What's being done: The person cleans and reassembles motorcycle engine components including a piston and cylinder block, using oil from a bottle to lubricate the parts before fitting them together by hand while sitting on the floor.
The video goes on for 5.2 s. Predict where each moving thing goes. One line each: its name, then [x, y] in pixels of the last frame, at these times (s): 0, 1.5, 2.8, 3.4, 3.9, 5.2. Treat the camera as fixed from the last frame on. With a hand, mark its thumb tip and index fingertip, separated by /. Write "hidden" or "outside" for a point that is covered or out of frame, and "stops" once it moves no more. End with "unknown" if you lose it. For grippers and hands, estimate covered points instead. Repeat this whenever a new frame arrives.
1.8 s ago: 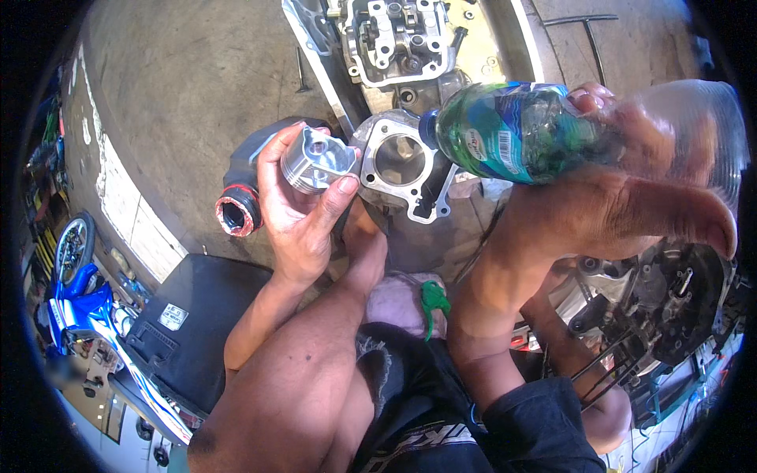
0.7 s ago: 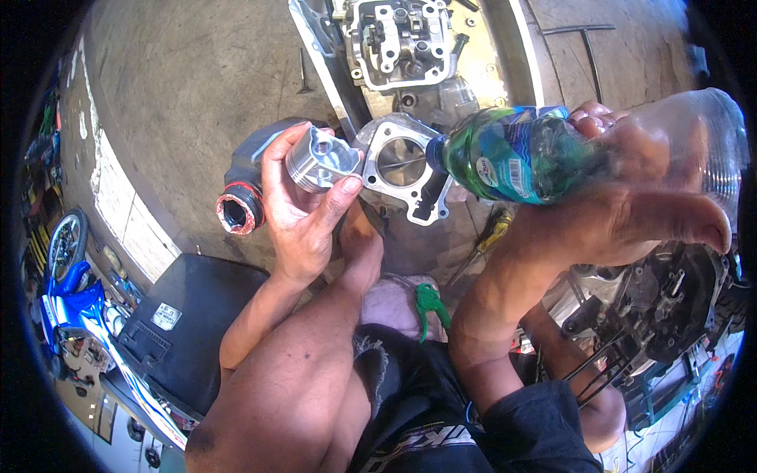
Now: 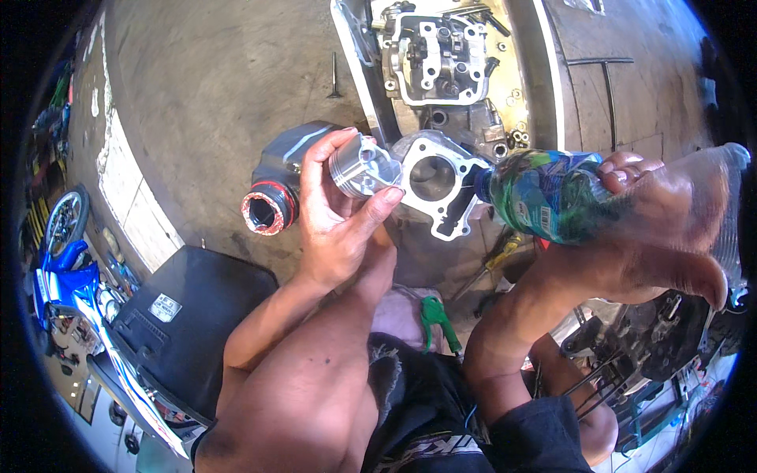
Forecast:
clear plastic bottle with blue cap: [591, 203] [580, 165] [563, 177] [568, 191] [597, 191] [616, 260]
left hand: [397, 195]/[351, 131] [400, 192]/[352, 130] [386, 185]/[341, 130] [384, 185]/[340, 129] [385, 187]/[339, 127] [375, 187]/[337, 124]
right hand: [699, 305]/[689, 153] [685, 280]/[697, 145] [678, 288]/[682, 144] [683, 293]/[679, 140] [692, 279]/[683, 166] [668, 361]/[690, 245]

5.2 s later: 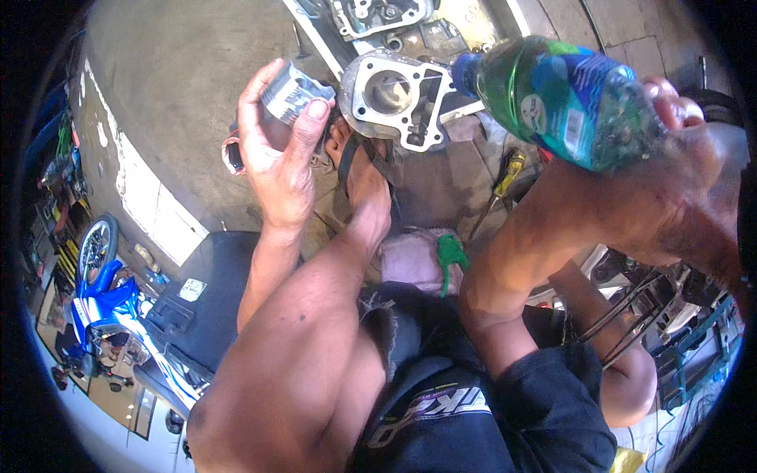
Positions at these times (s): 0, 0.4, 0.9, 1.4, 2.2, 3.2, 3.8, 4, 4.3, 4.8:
silver piston: [297, 96] [285, 119] [295, 115] [289, 118] [293, 115] [303, 106] [298, 113] stops
clear plastic bottle with blue cap: [597, 116] [610, 183] [612, 182] [598, 168] [588, 125] [601, 138] [556, 145] [539, 144] [524, 138] [580, 15]
left hand: [315, 102]/[280, 65] [309, 127]/[270, 90] [312, 128]/[274, 90] [313, 128]/[275, 89] [315, 123]/[277, 88] [327, 118]/[288, 81] [328, 123]/[287, 86] [328, 123]/[288, 85] [331, 119]/[291, 83] [319, 121]/[286, 87]
right hand: [710, 254]/[684, 80] [691, 366]/[736, 169] unknown

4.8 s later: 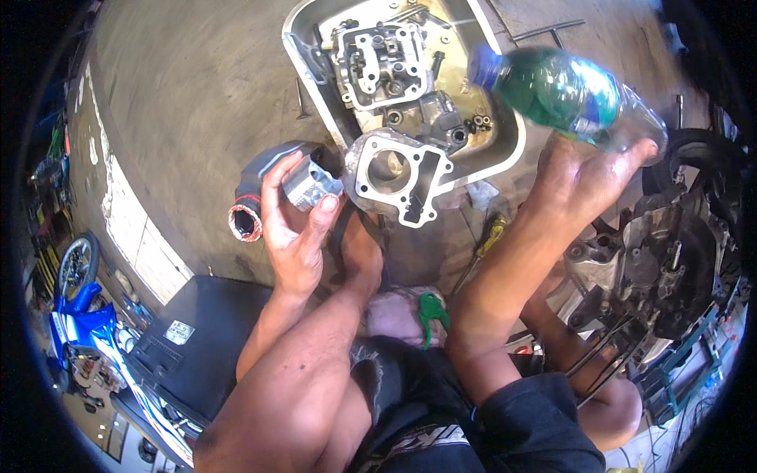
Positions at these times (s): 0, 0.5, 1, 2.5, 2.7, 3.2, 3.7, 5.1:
silver piston: [311, 186] [318, 180] [313, 180] [319, 158] [317, 157] [318, 161] [320, 167] [365, 186]
clear plastic bottle with blue cap: [574, 97] [601, 132] [588, 112] [572, 89] [566, 84] [570, 86] [563, 83] [556, 85]
left hand: [329, 196]/[297, 155] [327, 190]/[294, 147] [333, 187]/[300, 144] [336, 169]/[299, 124] [338, 167]/[298, 123] [349, 178]/[299, 126] [354, 187]/[302, 129] [389, 222]/[352, 161]
right hand: [653, 153]/[633, 107] [602, 128]/[595, 109] [600, 120]/[596, 98] [585, 95]/[550, 75] [582, 94]/[549, 72] [582, 100]/[553, 73] [573, 96]/[547, 73] [567, 120]/[526, 96]

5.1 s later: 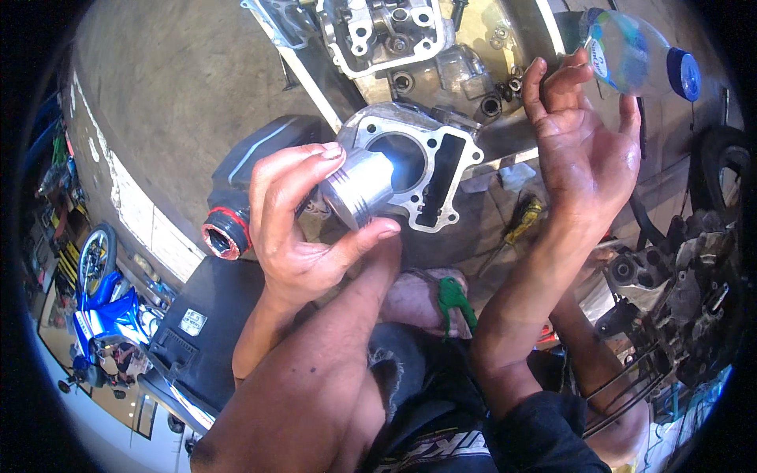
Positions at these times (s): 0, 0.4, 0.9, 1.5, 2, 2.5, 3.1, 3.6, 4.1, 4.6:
silver piston: [357, 187] [385, 183] [391, 176] [414, 202] [416, 228] [407, 196] [402, 181] [400, 181] [400, 182] [403, 173]
left hand: [395, 228]/[334, 156] [422, 208]/[371, 146] [431, 194]/[386, 138] [392, 230]/[403, 186] [412, 286]/[433, 296] [372, 224]/[368, 181] [363, 201]/[365, 176] [362, 201]/[361, 176] [361, 199]/[362, 174] [361, 186]/[362, 160]
right hand: [627, 96]/[578, 57] [636, 116]/[589, 78] [632, 115]/[594, 83] [581, 188]/[586, 118] [421, 275]/[432, 199] [417, 212]/[439, 173] [416, 198]/[433, 169] [415, 200]/[431, 173] [413, 199]/[432, 172] [420, 187]/[433, 164]

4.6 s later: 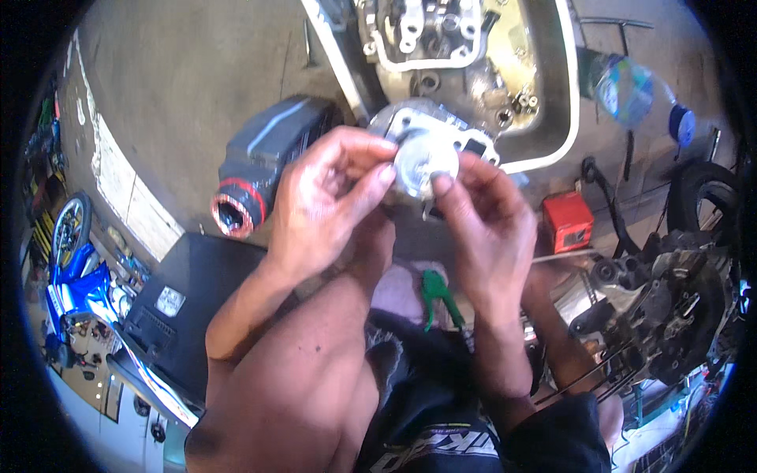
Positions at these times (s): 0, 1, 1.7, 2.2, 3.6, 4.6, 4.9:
aluminium cylinder block: [433, 140] [433, 140] [433, 140] [433, 140] [433, 140] [433, 140] [429, 158]
left hand: [386, 172]/[388, 147] [391, 162]/[391, 140] [389, 167]/[390, 145] [389, 163]/[388, 146] [392, 161]/[388, 146] [386, 160]/[378, 146] [384, 148]/[362, 104]
right hand: [440, 179]/[450, 160] [446, 168]/[458, 149] [463, 169]/[456, 152] [458, 171]/[453, 155] [455, 169]/[454, 153] [456, 173]/[464, 156] [463, 171]/[512, 138]

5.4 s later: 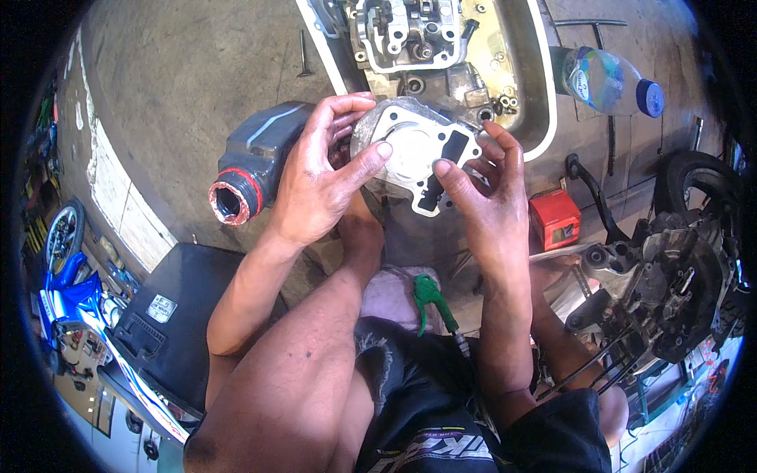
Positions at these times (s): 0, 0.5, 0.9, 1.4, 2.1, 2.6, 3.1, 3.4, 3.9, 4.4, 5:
aluminium cylinder block: [416, 154] [416, 153] [417, 152] [419, 154] [417, 153] [416, 154] [416, 153] [417, 152] [417, 152] [417, 154] [401, 147]
left hand: [390, 150]/[369, 104] [389, 151]/[369, 104] [391, 148]/[373, 103] [392, 148]/[378, 104] [387, 143]/[376, 104] [387, 145]/[376, 104] [391, 145]/[378, 105] [390, 144]/[378, 104] [389, 144]/[377, 107] [402, 197]/[397, 107] [395, 183]/[410, 113]
right hand: [437, 166]/[489, 129] [433, 168]/[490, 128] [435, 166]/[491, 127] [439, 160]/[488, 124] [437, 156]/[486, 121] [435, 157]/[483, 118] [435, 158]/[488, 119] [434, 158]/[485, 118] [435, 160]/[486, 119] [422, 185]/[455, 113] [412, 176]/[426, 121]

